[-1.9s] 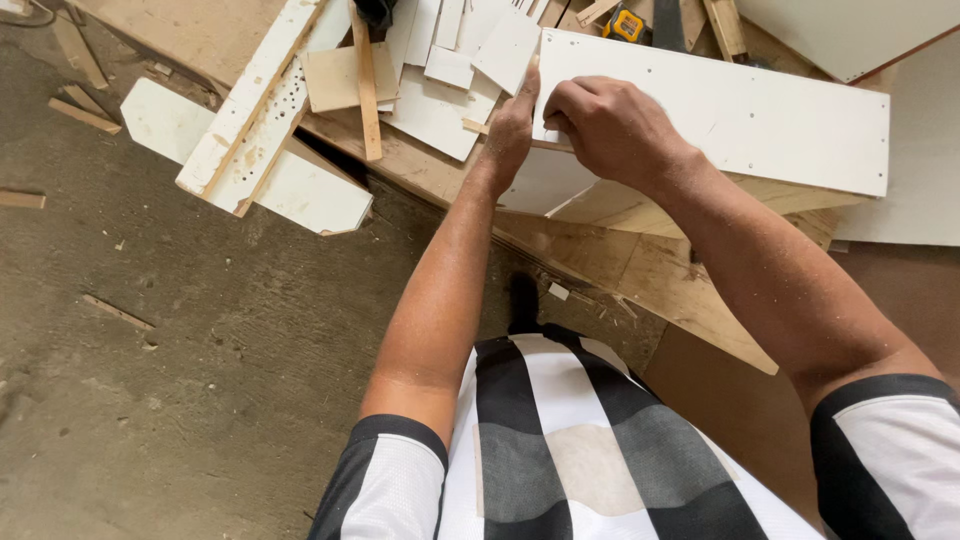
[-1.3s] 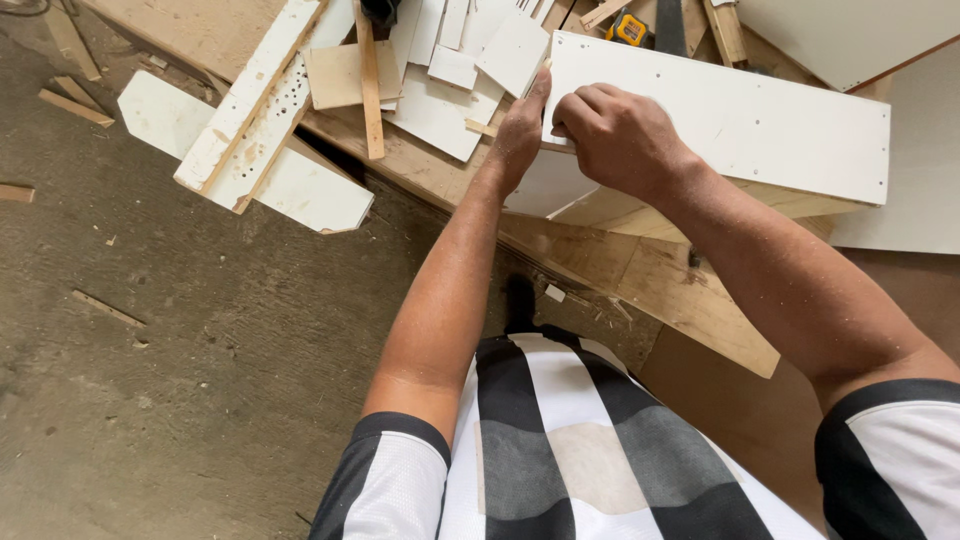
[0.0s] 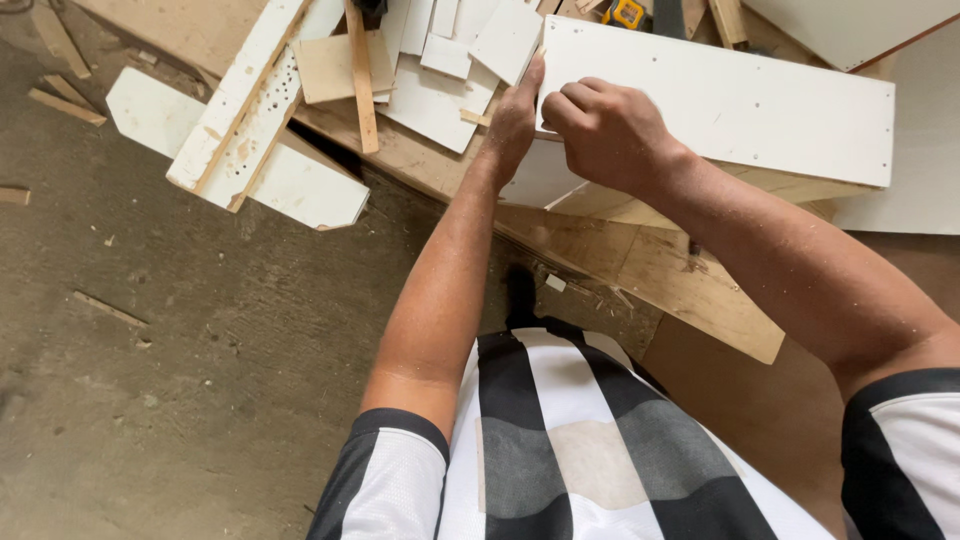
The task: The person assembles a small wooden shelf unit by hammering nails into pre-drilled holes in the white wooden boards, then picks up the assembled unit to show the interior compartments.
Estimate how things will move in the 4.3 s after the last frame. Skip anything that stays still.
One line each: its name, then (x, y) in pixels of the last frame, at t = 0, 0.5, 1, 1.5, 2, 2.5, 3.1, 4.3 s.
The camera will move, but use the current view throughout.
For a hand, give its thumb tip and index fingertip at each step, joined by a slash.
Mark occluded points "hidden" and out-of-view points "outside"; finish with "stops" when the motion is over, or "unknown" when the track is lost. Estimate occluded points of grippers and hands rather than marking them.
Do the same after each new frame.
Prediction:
white wooden shelf unit: (708, 126) (697, 151) (697, 151) (709, 140) (705, 145) (708, 146) (709, 142) (714, 135)
wooden-handled hammer: (698, 247) (721, 268) (735, 280) (688, 286) (616, 213) (612, 212) (639, 197) (644, 208)
left hand: (536, 62)/(554, 65) (554, 147)/(541, 126) (546, 142)/(537, 129) (575, 172)/(567, 89) (569, 175)/(562, 97) (569, 177)/(566, 103) (565, 168)/(561, 95) (556, 84)/(562, 74)
right hand: (565, 113)/(566, 121) (652, 149)/(667, 139) (710, 279)/(730, 250) (675, 293)/(682, 282) (619, 218)/(623, 196) (622, 204)/(629, 196) (637, 173)/(649, 157) (651, 239)/(668, 208)

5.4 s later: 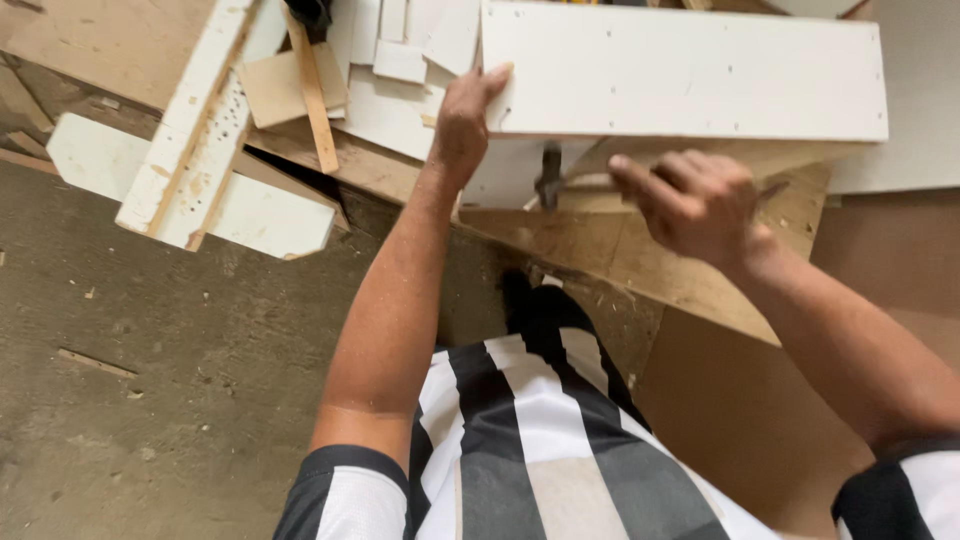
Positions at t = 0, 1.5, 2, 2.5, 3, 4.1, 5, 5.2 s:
wooden-handled hammer: (600, 180) (584, 145) (582, 145) (609, 127) (577, 143) (593, 143) (571, 152) (633, 143)
small metal nail: (506, 114) (516, 136) (517, 137) (518, 133) (511, 138) (500, 137) stops
left hand: (492, 88)/(502, 72) (526, 134)/(521, 136) (532, 138)/(525, 129) (529, 140)/(527, 136) (525, 140)/(523, 138) (544, 33)/(537, 48) (543, 40)/(535, 56) (542, 41)/(535, 59)
right hand: (623, 199)/(614, 172) (610, 170)/(599, 141) (608, 173)/(595, 145) (631, 161)/(620, 130) (608, 172)/(598, 140) (617, 166)/(608, 134) (612, 167)/(601, 145) (621, 163)/(610, 136)

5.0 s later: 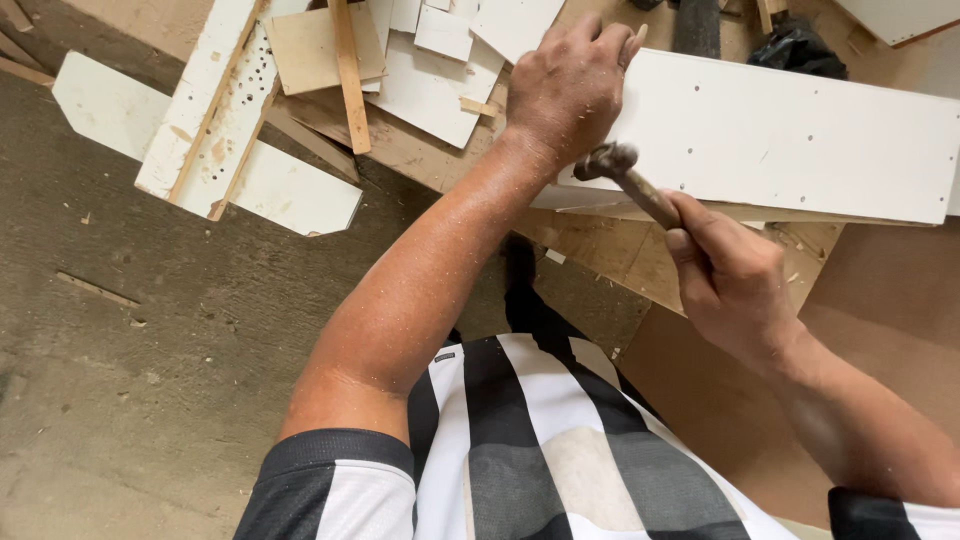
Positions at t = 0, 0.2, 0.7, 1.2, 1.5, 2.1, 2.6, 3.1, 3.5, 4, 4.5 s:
white wooden shelf unit: (762, 141) (764, 139) (763, 134) (765, 136) (761, 135) (759, 135) (756, 138) (755, 143) (744, 141) (734, 153) (727, 177)
wooden-handled hammer: (645, 195) (723, 203) (746, 225) (730, 216) (687, 203) (635, 203) (661, 188) (766, 116) (760, 125) (825, 86) (626, 85)
left hand: (631, 38)/(613, 52) (629, 40)/(612, 55) (624, 38)/(611, 55) (625, 35)/(609, 56) (622, 36)/(609, 56) (623, 37)/(611, 56) (622, 36)/(607, 59) (575, 186)/(559, 143) (576, 179)/(571, 144) (555, 185)/(552, 151) (455, 197)/(469, 205)
right hand: (691, 224)/(682, 194) (702, 222)/(697, 188) (734, 240)/(733, 199) (724, 241)/(734, 192) (692, 227)/(694, 190) (675, 239)/(671, 202) (691, 213)/(683, 187) (773, 158)/(767, 157) (753, 168)/(769, 157) (810, 117)/(819, 77) (630, 103)/(638, 58)

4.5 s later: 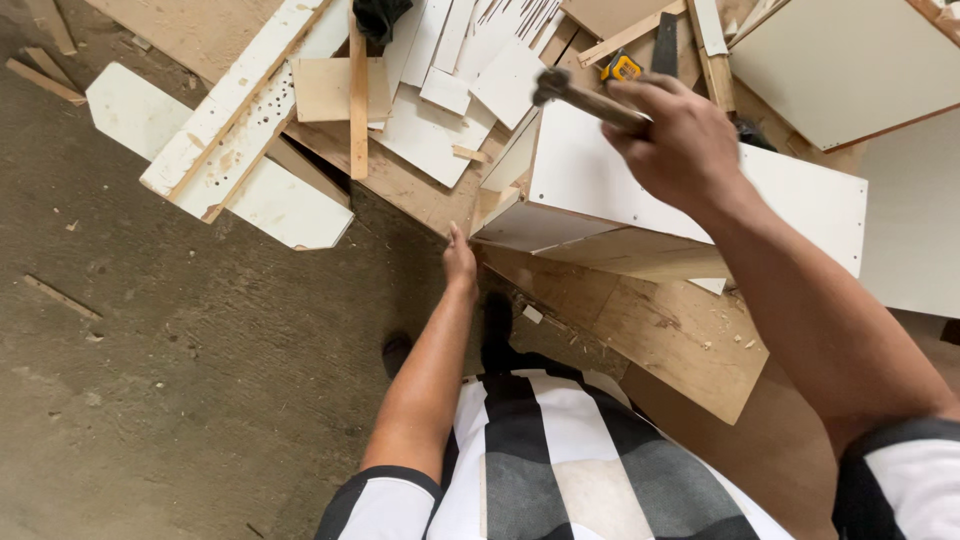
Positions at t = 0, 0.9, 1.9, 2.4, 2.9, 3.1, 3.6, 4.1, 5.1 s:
white wooden shelf unit: (682, 202) (676, 243) (685, 184) (690, 190) (659, 183) (671, 185) (681, 194) (708, 197) (608, 170)
wooden-handled hammer: (603, 108) (699, 127) (879, 222) (859, 232) (849, 223) (886, 215) (877, 227) (865, 243) (695, 262)
left hand: (450, 221)/(461, 233) (488, 214)/(482, 216) (506, 132)/(497, 79) (526, 145)/(520, 93) (501, 149)/(492, 112) (521, 168)/(497, 118) (505, 127)/(515, 100) (561, 108)/(568, 71) (688, 271)/(764, 192)
right hand: (606, 120)/(611, 90) (692, 162)/(695, 186) (819, 212)/(807, 214) (812, 221)/(799, 214) (804, 224)/(795, 213) (860, 224)/(817, 228) (813, 242)/(813, 247) (809, 262)/(797, 256) (669, 266)/(652, 256)

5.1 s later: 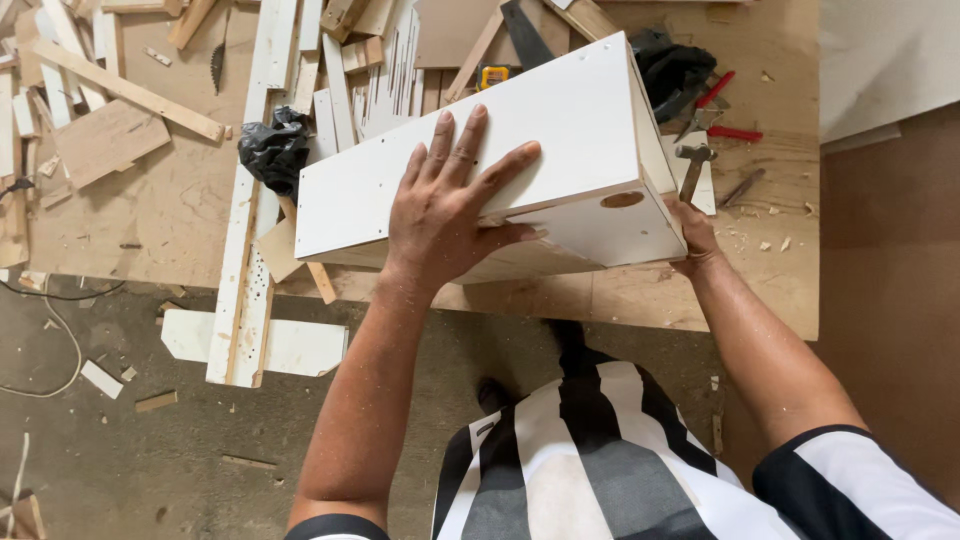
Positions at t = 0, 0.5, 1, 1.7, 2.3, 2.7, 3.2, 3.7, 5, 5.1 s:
white wooden shelf unit: (492, 180) (537, 195) (517, 220) (502, 215) (469, 215) (470, 217) (461, 228) (462, 234) (448, 257) (442, 262)
wooden-handled hammer: (691, 180) (699, 219) (707, 259) (705, 259) (678, 269) (676, 272) (684, 288) stops
left hand: (539, 246)/(531, 149) (628, 259)/(651, 182) (611, 260)/(616, 185) (580, 266)/(586, 183) (537, 287)/(552, 202) (539, 300)/(556, 215) (532, 301)/(558, 222) (548, 301)/(578, 221) (590, 352)/(577, 245) (576, 338)/(578, 251)
right hand: (669, 200)/(654, 198) (674, 225)/(671, 220) (690, 263)/(686, 272) (691, 264)/(702, 274) (669, 281)/(672, 277) (670, 283)/(670, 273) (632, 281)/(638, 258) (579, 303)/(583, 283) (613, 266)/(613, 252) (616, 245)/(617, 234)

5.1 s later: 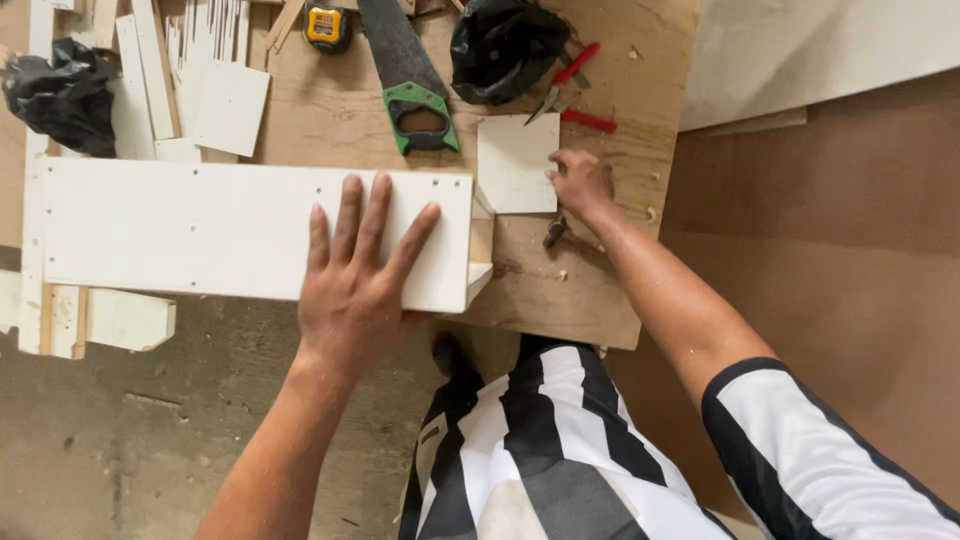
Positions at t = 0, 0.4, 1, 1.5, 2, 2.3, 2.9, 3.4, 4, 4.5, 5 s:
white wooden shelf unit: (262, 234) (286, 224) (309, 200) (309, 197) (307, 153) (303, 172) (297, 184) (323, 177) stops
wooden-handled hammer: (585, 246) (585, 246) (585, 246) (585, 246) (585, 246) (585, 246) (585, 246) (585, 246) (608, 191) (597, 230) (577, 241)
small metal nail: hidden hidden hidden hidden outside (508, 203) (486, 214) (500, 209) (511, 218) (517, 210) (511, 214)
left hand: (450, 306)/(437, 212) (452, 295)/(449, 214) (475, 284)/(472, 217) (453, 268)/(475, 226) (499, 277)/(483, 165) (497, 258)/(499, 164) (502, 224)/(482, 209) (504, 221)/(497, 216) (512, 233)/(505, 225) (515, 226)/(513, 220) (518, 228)/(513, 224)
right hand: (547, 172)/(551, 157) (544, 91)/(545, 81) (530, 32)/(535, 46) outside outside (527, 185)/(519, 184) (484, 218)/(487, 211) (591, 134)/(597, 133) (610, 199)/(627, 185) (626, 231)/(619, 193) (613, 242)/(600, 204)

